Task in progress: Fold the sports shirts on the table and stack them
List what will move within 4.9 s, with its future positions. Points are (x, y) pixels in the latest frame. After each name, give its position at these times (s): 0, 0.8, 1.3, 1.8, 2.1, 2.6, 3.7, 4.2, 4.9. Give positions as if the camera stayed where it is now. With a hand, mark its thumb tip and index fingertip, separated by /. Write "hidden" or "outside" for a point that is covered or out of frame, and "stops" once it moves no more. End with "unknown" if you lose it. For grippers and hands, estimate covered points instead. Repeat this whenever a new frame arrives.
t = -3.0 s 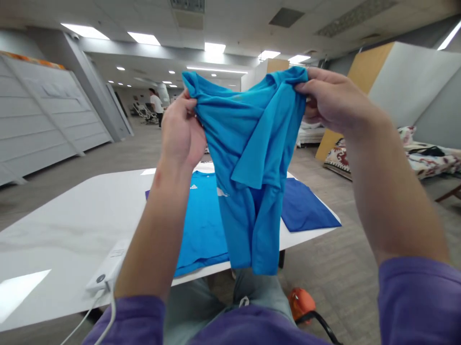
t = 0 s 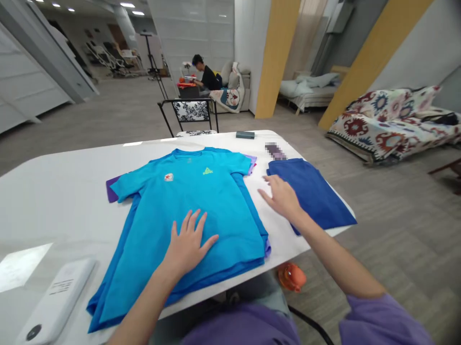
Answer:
royal blue polo shirt with striped trim: (317, 192) (282, 248) (297, 252) (357, 231) (370, 192) (383, 179) hidden (240, 219) (178, 210)
left hand: (215, 232)/(208, 212) (285, 238)/(304, 252) outside/(322, 342) (343, 231)/(344, 231) (375, 215)/(368, 215) unknown
right hand: (259, 192)/(262, 179) outside (322, 220)/(312, 220) outside unknown

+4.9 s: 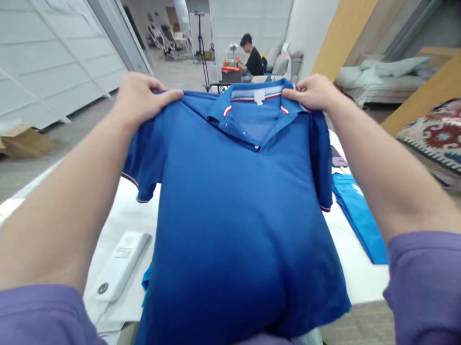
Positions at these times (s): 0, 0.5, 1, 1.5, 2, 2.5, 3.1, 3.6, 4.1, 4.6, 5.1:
royal blue polo shirt with striped trim: (238, 216) (237, 210) (251, 241) stops
blue Yantai Marathon T-shirt: (360, 216) (360, 216) (360, 216) (369, 213) (354, 326) outside hidden hidden (283, 194) (247, 219) (250, 225)
left hand: (179, 92)/(169, 100) (207, 144)/(200, 145) (246, 188)/(231, 178) (266, 222)/(251, 202) (430, 335)/(426, 329) outside unknown
right hand: (283, 92)/(300, 104) (255, 136)/(263, 137) (286, 221)/(292, 198) (402, 229)/(401, 228) outside outside unknown

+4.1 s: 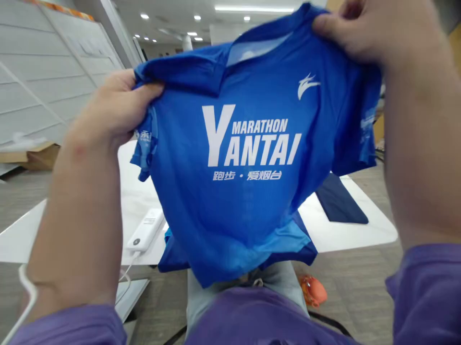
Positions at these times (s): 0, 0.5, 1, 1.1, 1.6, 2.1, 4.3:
blue Yantai Marathon T-shirt: (249, 153) (241, 204) stops
navy T-shirt with patterned shoulders: (340, 201) (340, 201) (340, 201) (340, 201) (340, 201) (329, 196) outside
left hand: (166, 87)/(166, 93) (205, 154)/(202, 159) (213, 162)/(207, 157) (221, 187)/(213, 185) (210, 237)/(196, 228) (215, 235)/(209, 217) (366, 175)/(345, 180)

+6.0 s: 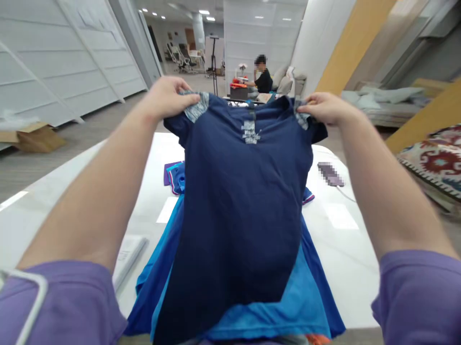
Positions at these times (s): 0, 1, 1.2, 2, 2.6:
royal blue polo shirt with striped trim: (155, 283) (191, 280) (206, 262) (222, 257) (196, 240)
blue Yantai Marathon T-shirt: (288, 309) (223, 249) (211, 231) (204, 233) (167, 214)
navy T-shirt with patterned shoulders: (241, 196) (216, 201) (206, 193) (204, 182) (168, 176)
purple T-shirt: (168, 173) (152, 162) (145, 156) (134, 155) (235, 153)
left hand: (202, 101)/(190, 99) (201, 166)/(195, 158) (193, 159)/(188, 151) (173, 181)/(162, 180) (135, 173)/(121, 171)

